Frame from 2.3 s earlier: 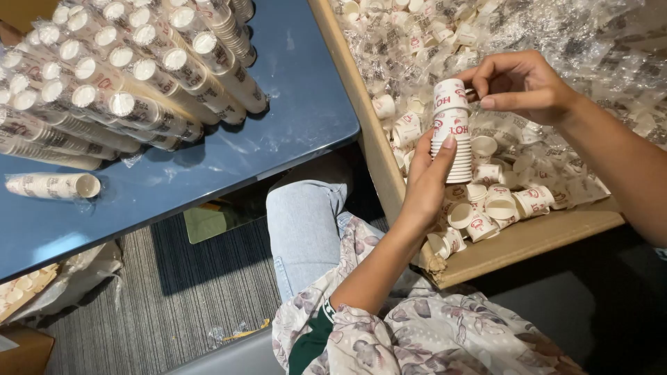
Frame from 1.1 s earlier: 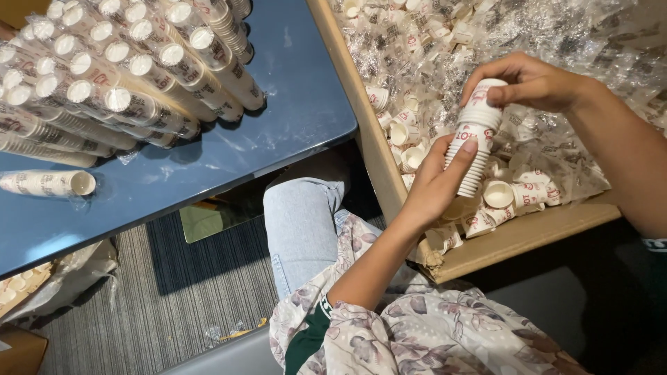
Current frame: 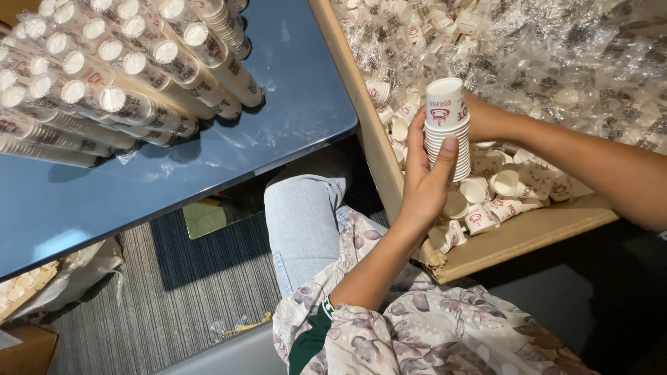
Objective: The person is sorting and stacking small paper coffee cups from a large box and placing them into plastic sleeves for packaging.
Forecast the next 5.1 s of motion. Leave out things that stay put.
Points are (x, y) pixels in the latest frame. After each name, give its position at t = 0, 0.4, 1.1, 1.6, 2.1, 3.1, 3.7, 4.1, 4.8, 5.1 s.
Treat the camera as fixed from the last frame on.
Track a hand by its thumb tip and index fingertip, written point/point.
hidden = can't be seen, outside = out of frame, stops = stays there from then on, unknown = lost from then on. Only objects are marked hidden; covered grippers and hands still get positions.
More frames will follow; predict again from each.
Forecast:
tall stack of paper cups: (447, 131) (467, 140) (473, 146) (411, 125) (424, 126) (457, 142) (473, 152) (470, 150) stops
white printed paper cup: hidden (444, 79) (472, 77) (387, 98) hidden hidden hidden hidden hidden hidden
white printed paper cup: hidden hidden hidden hidden hidden (457, 84) (511, 58) (500, 56) (477, 108) (477, 108)
white printed paper cup: hidden hidden hidden hidden hidden hidden (481, 56) (472, 53) (485, 51) (498, 56)
left hand: (450, 138)/(432, 105) (467, 144)/(458, 113) (471, 147)/(467, 119) (399, 133)/(378, 105) (410, 134)/(399, 104) (449, 148)/(441, 114) (469, 158)/(460, 122) (463, 156)/(461, 124) (466, 155)/(456, 118) (465, 155)/(455, 117)
right hand: (437, 139)/(435, 125) (456, 81)/(472, 74) (494, 88)/(495, 66) (469, 71)/(462, 63) (429, 172)/(419, 157) (483, 102)/(469, 87) (531, 26)/(510, 44) (522, 31)/(496, 45) (502, 70)/(501, 31) (519, 76)/(494, 43)

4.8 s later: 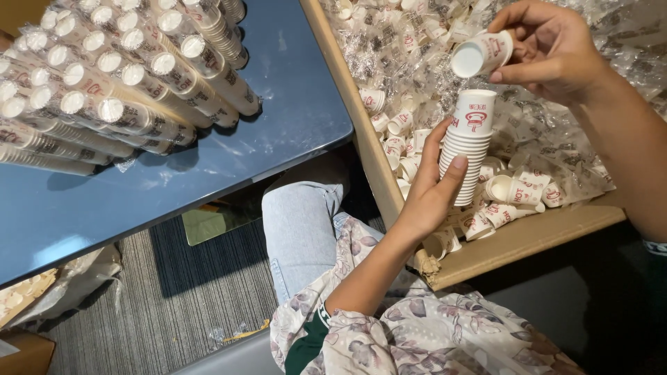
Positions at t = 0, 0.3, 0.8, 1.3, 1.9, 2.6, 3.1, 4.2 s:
tall stack of paper cups: (466, 148) (467, 147) (470, 149) (432, 125) (441, 122) (451, 129) (478, 149) (487, 151)
white printed paper cup: (482, 54) (494, 59) (514, 59) (426, 83) (441, 86) (454, 94) hidden hidden
left hand: (463, 157)/(453, 120) (463, 157)/(452, 119) (467, 158)/(458, 119) (434, 139)/(409, 103) (444, 142)/(419, 102) (452, 150)/(432, 109) (475, 158)/(461, 123) (504, 164)/(471, 108)
right hand: (498, 73)/(496, 34) (515, 79)/(490, 46) (517, 81)/(479, 62) (480, 71)/(436, 75) (427, 177)/(408, 161) (472, 146)/(447, 135) (534, 110)/(495, 94) (509, 52)/(434, 107)

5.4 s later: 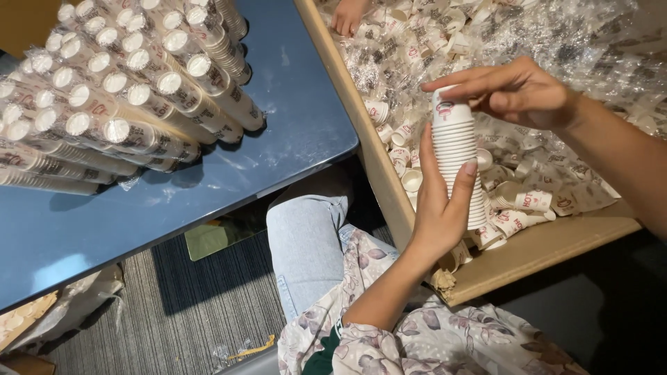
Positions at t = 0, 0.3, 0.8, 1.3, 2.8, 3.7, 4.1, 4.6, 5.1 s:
tall stack of paper cups: (456, 158) (464, 160) (320, 116) (275, 88) (285, 97) (285, 97) (285, 97) (285, 95) (277, 111)
clear printed plastic sleeve: hidden hidden hidden hidden (512, 161) (396, 66) (258, 44) (273, 78) (268, 106)
left hand: (469, 163)/(425, 124) (482, 173)/(433, 125) (357, 134)/(291, 128) (299, 104)/(260, 98) (437, 117)/(428, 116) (320, 106)/(331, 112) (235, 79)/(249, 89) (270, 107)/(273, 117) (280, 121)/(270, 121)
right hand: (496, 97)/(457, 95) (509, 97)/(444, 74) (491, 41)/(474, 22) (495, 119)/(503, 94) (442, 106)/(418, 99) (347, 79)/(344, 81) (263, 51)/(262, 51) (293, 85)/(297, 93) (287, 90)/(291, 103)

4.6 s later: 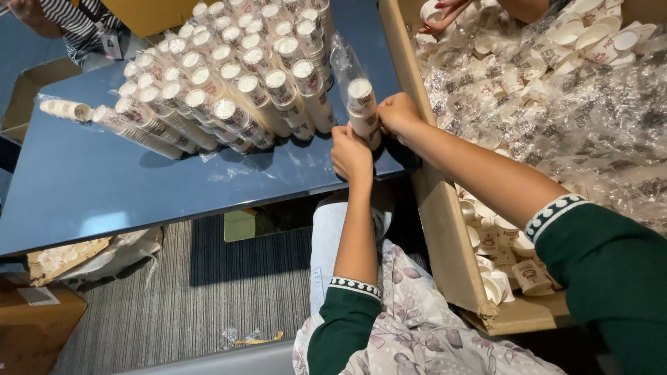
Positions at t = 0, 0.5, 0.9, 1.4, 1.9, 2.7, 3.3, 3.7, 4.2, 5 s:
tall stack of paper cups: (364, 112) (351, 126) (349, 192) (457, 257) (433, 265) (409, 253) (406, 231) (406, 251) (410, 268) (382, 203)
clear printed plastic sleeve: (356, 94) (344, 120) (347, 195) (460, 266) (437, 276) (410, 261) (406, 237) (405, 256) (410, 275) (377, 205)
left hand: (348, 120)/(347, 130) (352, 136)/(343, 133) (369, 142)/(359, 142) (368, 156)/(372, 157) (396, 201)/(411, 204) (371, 218)/(385, 215) (409, 217)/(398, 207) (368, 211)/(384, 218) (382, 204)/(396, 220) (411, 209)/(396, 189)
right hand: (372, 104)/(374, 112) (365, 107)/(365, 120) (378, 112)/(369, 131) (439, 167)/(427, 178) (434, 186)/(426, 187) (412, 211)/(407, 202) (411, 213)/(408, 200) (419, 200)/(414, 183) (415, 214)/(421, 222) (419, 167)/(410, 191)

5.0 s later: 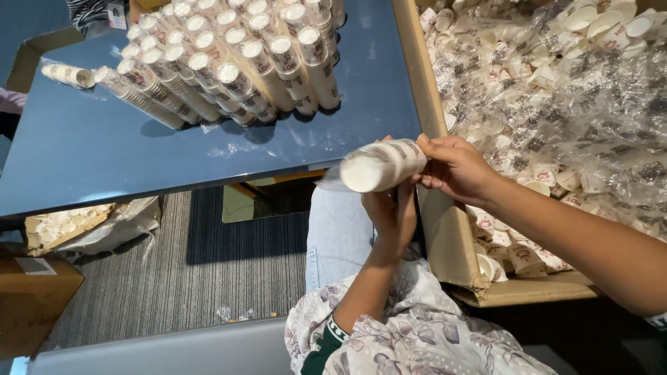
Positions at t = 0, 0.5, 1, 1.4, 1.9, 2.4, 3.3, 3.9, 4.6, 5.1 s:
tall stack of paper cups: (382, 166) (292, 134) (283, 98) (274, 88) stops
clear printed plastic sleeve: (377, 167) (289, 134) (283, 98) (274, 88) stops
bunch of empty plastic sleeves: (584, 115) (584, 115) (584, 115) (584, 115) (616, 107) (646, 116) (593, 91) (574, 82) (627, 88) (648, 100)
left hand: (411, 176)/(398, 154) (323, 142)/(287, 140) (313, 112)/(273, 115) (481, 160)/(456, 136) (524, 240)/(530, 226) (522, 236)/(527, 223) (517, 244)/(521, 225) stops
right hand: (423, 136)/(412, 160) (425, 138)/(403, 138) (474, 115)/(457, 111) (503, 104)/(499, 108) (544, 155)/(527, 120) (565, 138)/(565, 135) (505, 143)/(514, 128) (477, 131)/(464, 114) (616, 76)/(593, 46) (619, 99)/(607, 72)

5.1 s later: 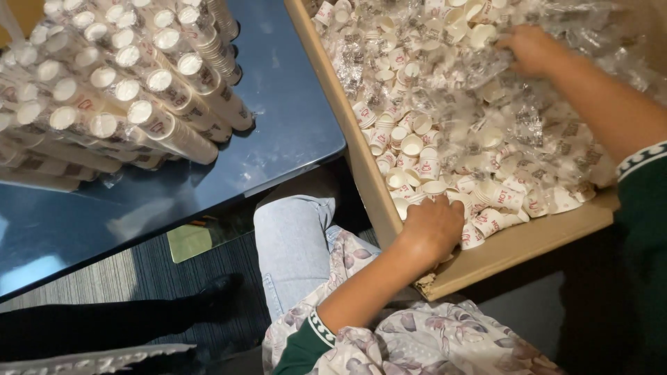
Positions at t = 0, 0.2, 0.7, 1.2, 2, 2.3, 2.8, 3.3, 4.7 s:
bunch of empty plastic sleeves: (511, 78) (560, 49) (634, 61) (566, 36) (576, 106) (555, 118) (540, 111) (602, 92) (641, 105)
left hand: (450, 227)/(449, 212) (452, 185)/(458, 172) (455, 137)/(453, 83) (458, 106)/(456, 101) (485, 145)/(480, 110) (508, 142)/(507, 138) (514, 142)/(510, 139) (546, 97)/(545, 90) (495, 95)/(490, 91)
right hand: (509, 67)/(493, 45) (563, 31)/(554, 10) (601, 99)/(630, 55) (569, 6)/outside (571, 144)/(590, 131) (529, 160)/(550, 118) (524, 165)/(527, 136) (570, 127)/(589, 102) (551, 103)/(578, 66)

